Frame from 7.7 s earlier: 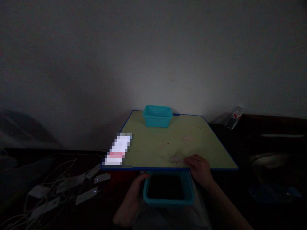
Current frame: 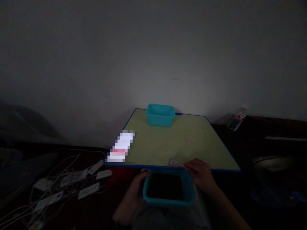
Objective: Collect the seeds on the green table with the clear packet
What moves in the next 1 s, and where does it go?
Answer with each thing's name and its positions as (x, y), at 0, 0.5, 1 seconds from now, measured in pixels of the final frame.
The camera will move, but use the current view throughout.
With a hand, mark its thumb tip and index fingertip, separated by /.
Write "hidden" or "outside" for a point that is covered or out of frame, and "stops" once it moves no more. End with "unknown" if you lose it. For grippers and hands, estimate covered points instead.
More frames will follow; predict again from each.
clear plastic packet: (176, 163) (183, 159) (232, 142)
teal plastic tub with dark soil: (168, 187) (174, 184) (183, 179)
right hand: (187, 168)/(184, 167) (194, 166)/(191, 164) (228, 159)/(224, 156)

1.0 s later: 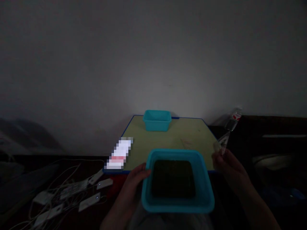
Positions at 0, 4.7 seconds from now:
clear plastic packet: (222, 143) (167, 151)
teal plastic tub with dark soil: (177, 181) (191, 121)
teal plastic tub: (157, 120) (155, 190)
left hand: (149, 173)/(154, 166) (137, 193)/(139, 183)
right hand: (219, 160)/(216, 157) (172, 154)/(170, 152)

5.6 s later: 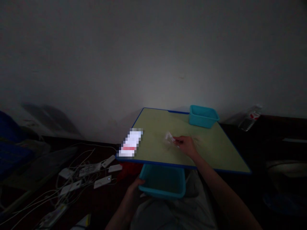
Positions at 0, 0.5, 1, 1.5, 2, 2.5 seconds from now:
clear plastic packet: (170, 139) (162, 150) (160, 155) (166, 154) (206, 130) (203, 134)
teal plastic tub: (163, 181) (162, 181) (162, 181) (163, 181) (171, 181) (181, 182)
right hand: (175, 143)/(172, 139) (168, 152)/(165, 150) (167, 157)/(163, 154) (172, 158)/(169, 154) (211, 136)/(211, 134) (205, 138)/(205, 136)

